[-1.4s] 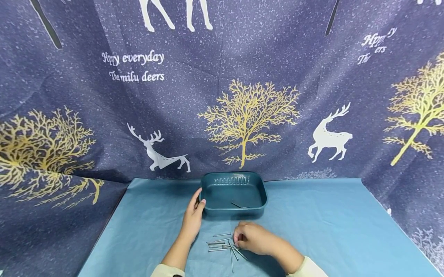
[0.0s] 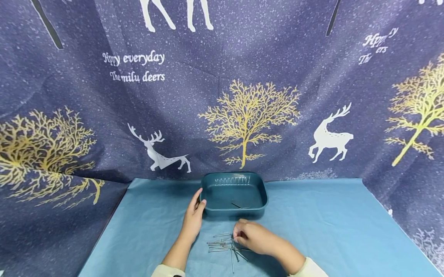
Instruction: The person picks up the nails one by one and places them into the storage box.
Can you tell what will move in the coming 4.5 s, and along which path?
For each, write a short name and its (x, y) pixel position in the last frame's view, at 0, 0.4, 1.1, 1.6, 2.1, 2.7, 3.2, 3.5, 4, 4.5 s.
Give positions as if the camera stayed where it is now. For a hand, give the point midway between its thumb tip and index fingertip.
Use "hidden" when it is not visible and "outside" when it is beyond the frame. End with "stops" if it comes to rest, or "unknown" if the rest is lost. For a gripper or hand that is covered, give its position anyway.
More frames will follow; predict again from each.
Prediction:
thin metal nail: (230, 240) (230, 235) (230, 227) (232, 218) (235, 212) (237, 204) (240, 197) (240, 195) (238, 203) (238, 203)
right hand: (234, 241) (234, 238) (235, 230) (237, 221) (238, 216) (242, 208) (244, 201) (245, 200) (242, 198) (241, 200)

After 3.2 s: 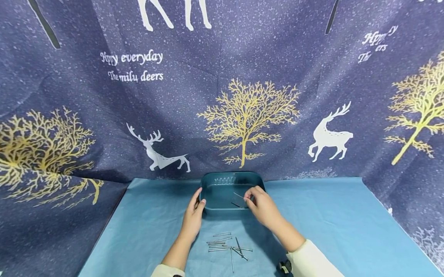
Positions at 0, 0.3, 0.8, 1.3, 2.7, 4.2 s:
right hand: (244, 201) (245, 199) (242, 197) (240, 199) (238, 208) (234, 221)

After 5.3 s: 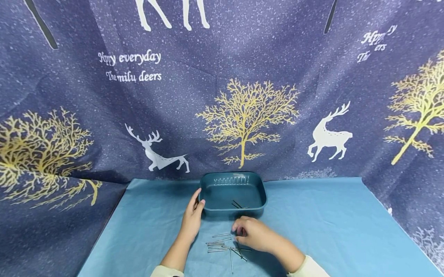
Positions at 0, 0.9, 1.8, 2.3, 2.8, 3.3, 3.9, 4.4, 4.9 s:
dark metal nail: (239, 249) (239, 249) (239, 249) (238, 248) (238, 248) (237, 247) (237, 245) (237, 240) (236, 227)
right hand: (233, 237) (234, 242) (234, 250) (233, 248) (233, 248) (234, 248) (238, 248) (236, 243) (234, 230)

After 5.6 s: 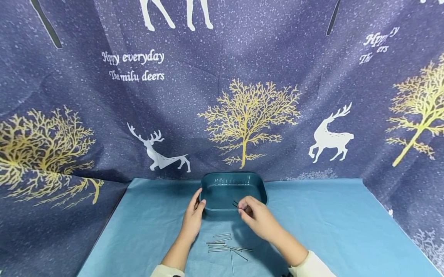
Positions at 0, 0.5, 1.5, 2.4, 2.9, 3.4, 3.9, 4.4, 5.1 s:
dark metal nail: (241, 212) (247, 199) (248, 192) hidden hidden hidden hidden (249, 206) (249, 206)
right hand: (238, 212) (244, 199) (246, 190) (243, 190) (242, 195) (238, 203) (231, 217) (224, 233) (223, 240)

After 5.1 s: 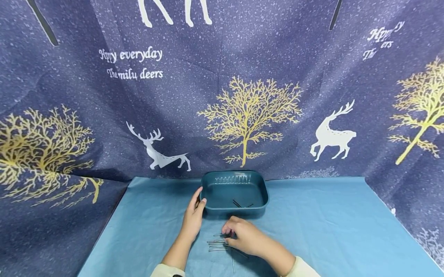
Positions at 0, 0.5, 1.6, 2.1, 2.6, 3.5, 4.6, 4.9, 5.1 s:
thin metal nail: (223, 239) (223, 240) (221, 241) (218, 239) (220, 229) (229, 210) (242, 194) (237, 205) (237, 205)
right hand: (223, 239) (225, 244) (226, 244) (224, 239) (225, 232) (232, 215) (246, 199) stops

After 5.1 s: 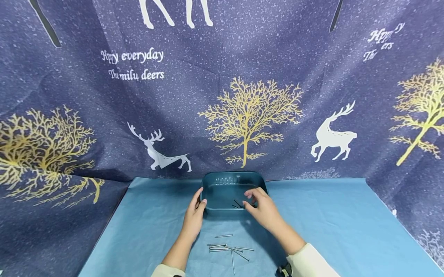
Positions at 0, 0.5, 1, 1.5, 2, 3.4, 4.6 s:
right hand: (243, 200) (240, 203) (237, 208) (231, 220) (226, 235) (223, 249) (224, 247)

